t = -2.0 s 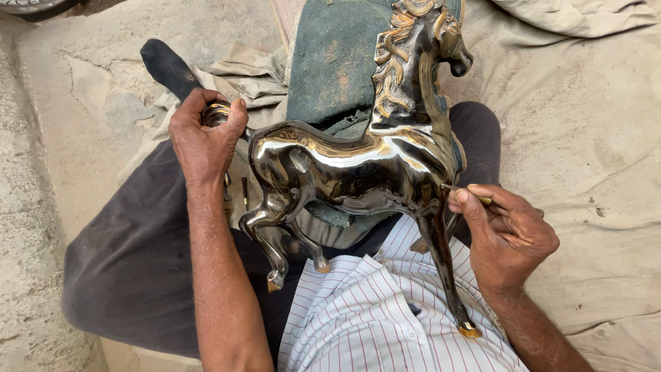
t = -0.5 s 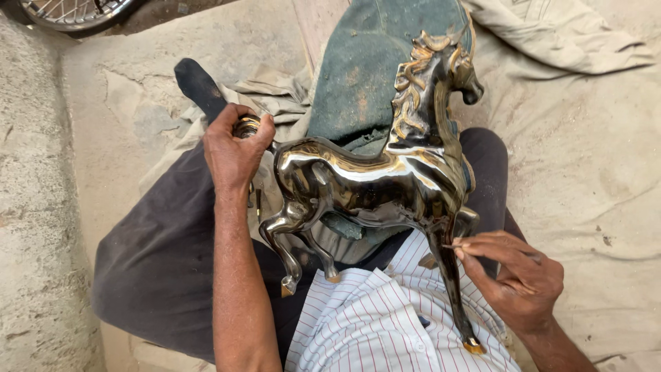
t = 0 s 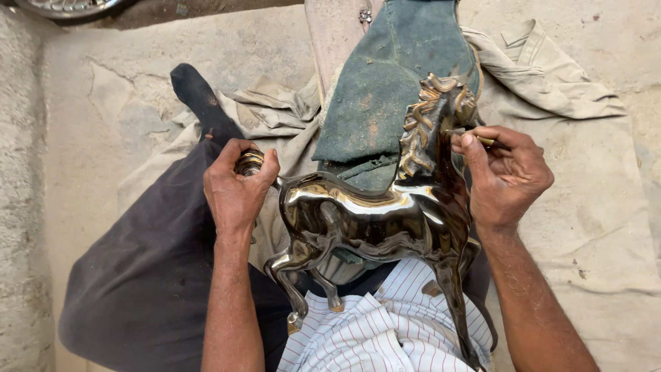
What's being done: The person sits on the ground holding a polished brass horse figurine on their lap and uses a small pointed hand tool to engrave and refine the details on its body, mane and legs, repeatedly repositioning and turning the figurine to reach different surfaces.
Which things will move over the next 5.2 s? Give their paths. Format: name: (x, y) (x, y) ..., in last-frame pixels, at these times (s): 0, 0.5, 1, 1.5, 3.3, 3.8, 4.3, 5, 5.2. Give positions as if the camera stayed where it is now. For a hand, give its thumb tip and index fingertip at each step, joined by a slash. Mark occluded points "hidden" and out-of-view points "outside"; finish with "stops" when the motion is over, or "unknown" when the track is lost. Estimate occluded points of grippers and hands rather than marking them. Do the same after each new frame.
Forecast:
small pointed engraving tool: (475, 137) (470, 127) (470, 136) (464, 150) hidden hidden hidden (474, 150) (474, 142)
right hand: (470, 132)/(479, 127) (465, 124)/(475, 116) (459, 133)/(468, 131) (453, 148)/(460, 148) unknown

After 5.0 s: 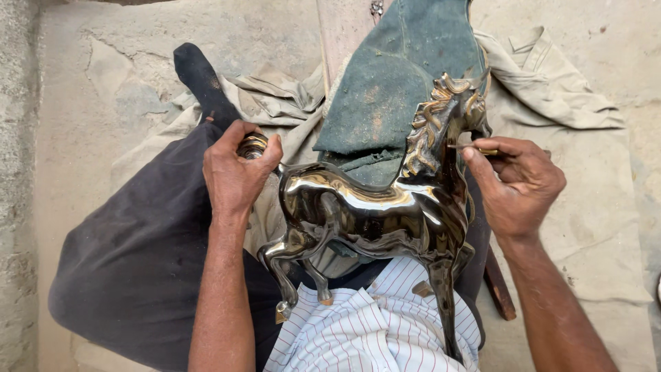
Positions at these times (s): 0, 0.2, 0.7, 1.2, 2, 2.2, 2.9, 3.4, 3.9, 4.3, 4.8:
polished brass horse figurine: (378, 213) (376, 213) (372, 213) (372, 213) (374, 212) (374, 212) (372, 212) (373, 211) (374, 212) (374, 210) (366, 205)
small pointed engraving tool: (478, 150) (479, 141) (478, 145) (478, 142) (475, 159) (475, 153) (478, 171) (476, 170) (491, 213) (474, 335) (511, 233)
left hand: (276, 138)/(258, 134) (277, 139)/(259, 136) (274, 140)/(259, 137) (275, 140)/(259, 136) (275, 138)/(260, 136) (275, 139)/(258, 136) (274, 138)/(257, 137) (274, 138)/(259, 135) (275, 138)/(259, 134) (273, 139)/(255, 138) (240, 209)/(227, 219)
right hand: (474, 149)/(484, 140) (472, 139)/(485, 132) (471, 140)/(480, 132) (471, 139)/(479, 131) (464, 157)/(472, 155) (464, 157)/(472, 153) (465, 172)/(474, 167) (463, 171)/(472, 168) (479, 214)/(482, 215) (464, 332)/(466, 322) (504, 233)/(506, 228)

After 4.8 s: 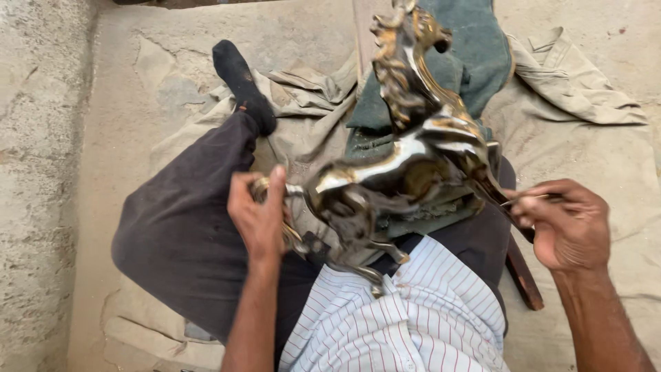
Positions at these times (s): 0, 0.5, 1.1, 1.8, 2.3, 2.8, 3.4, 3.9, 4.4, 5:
polished brass horse figurine: (398, 170) (401, 195) stops
small pointed engraving tool: (537, 198) (459, 147) (456, 143) (448, 152) (439, 163) (436, 170) (477, 116) (476, 110) (489, 141) (462, 140)
left hand: (281, 172)/(268, 183) (286, 224)/(273, 232) (291, 219)/(276, 228) stops
right hand: (530, 199)/(532, 194) (455, 149)/(467, 144) (453, 142)/(462, 138) (444, 150)/(451, 151) (433, 160)/(441, 157) (429, 168)/(435, 161) (456, 125)/(464, 117) (452, 121)/(461, 114) (472, 138)/(478, 135) (458, 140)/(465, 135)

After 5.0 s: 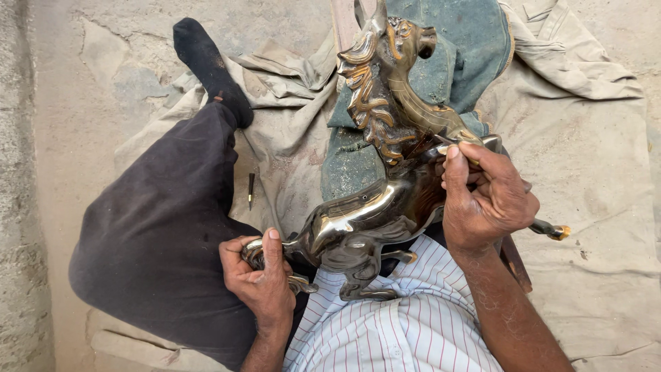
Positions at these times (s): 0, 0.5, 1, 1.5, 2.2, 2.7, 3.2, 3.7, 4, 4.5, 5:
polished brass horse figurine: (393, 198) (395, 199) (392, 198) (390, 201) (402, 220) (399, 219) (398, 216) (400, 221) (405, 221) (403, 221) (411, 222)
small pointed engraving tool: (461, 149) (458, 153) (447, 162) (440, 172) (466, 186) (461, 183) (453, 189) (462, 195) (472, 197) (459, 201) (472, 219)
left hand: (274, 233)/(259, 244) (274, 233)/(260, 245) (276, 232)/(261, 244) (276, 231)/(262, 244) (284, 272)/(268, 277) (282, 268)/(268, 275) (285, 266)/(271, 273) (294, 280)/(277, 282) (304, 288)/(284, 286) (298, 282)/(280, 282) (297, 286)/(276, 286)
right hand: (456, 148)/(465, 143) (455, 149)/(462, 146) (444, 159)/(452, 160) (432, 171)/(440, 170) (467, 188)/(476, 190) (462, 186)/(471, 183) (455, 188)/(464, 189) (464, 195)/(472, 198) (475, 199)/(483, 202) (459, 204)/(468, 206) (459, 214)/(472, 212)

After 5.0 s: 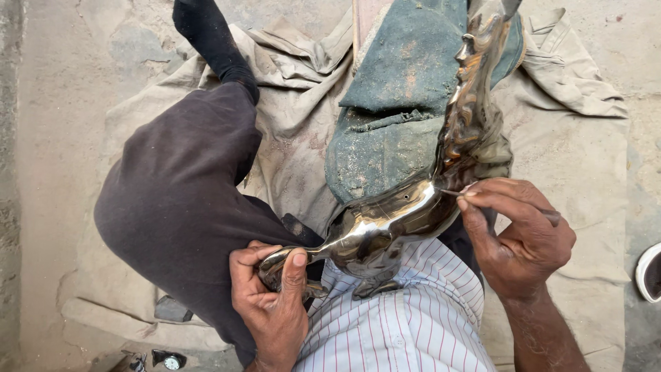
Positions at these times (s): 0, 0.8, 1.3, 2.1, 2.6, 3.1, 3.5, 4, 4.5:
small pointed engraving tool: (480, 200) (475, 195) (477, 198) (485, 200) (509, 217) (505, 194) (486, 187) (482, 189) (475, 192)
right hand: (467, 196)/(482, 193) (456, 190)/(468, 186) (466, 194)/(480, 190) (466, 194)/(479, 191) (490, 215)/(509, 207) (504, 196)/(514, 194) (489, 192)/(498, 186) (484, 192)/(493, 187) (475, 192)/(484, 194)

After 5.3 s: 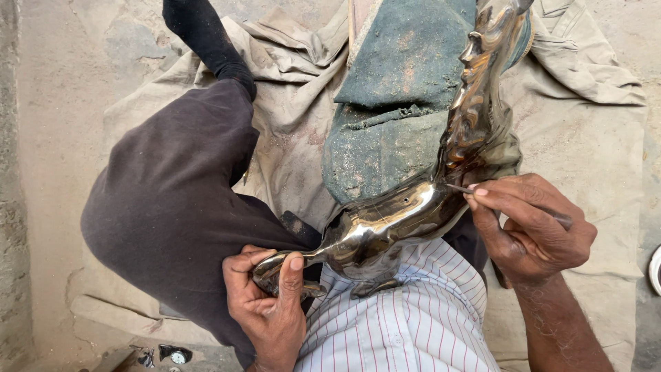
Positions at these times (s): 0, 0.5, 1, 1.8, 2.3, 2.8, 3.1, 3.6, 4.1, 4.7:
polished brass horse figurine: (416, 205) (418, 203) (414, 173) (429, 125) (457, 127) (458, 127) (452, 135) (479, 114) (468, 123) (464, 121)
small pointed engraving tool: (494, 200) (516, 222) (527, 228) (524, 274) (522, 308) (453, 305) (451, 290) (485, 319) (551, 222) (493, 108)
left hand: (297, 259)/(273, 258) (296, 259)/(272, 258) (272, 189)/(256, 195) (289, 121)/(272, 125) (345, 33)/(324, 30) (341, 116)/(328, 112) (354, 76)/(341, 79) (401, 24)/(381, 28) (395, 43)/(383, 40) (403, 45)/(385, 35)
right hand: (472, 192)/(486, 188) (515, 212)/(523, 210) (528, 231)/(534, 226) outside (504, 310)/(510, 293) (416, 319)/(418, 314) (436, 313)/(434, 302) (470, 333)/(469, 323) (514, 220)/(525, 212) (476, 109)/(484, 94)

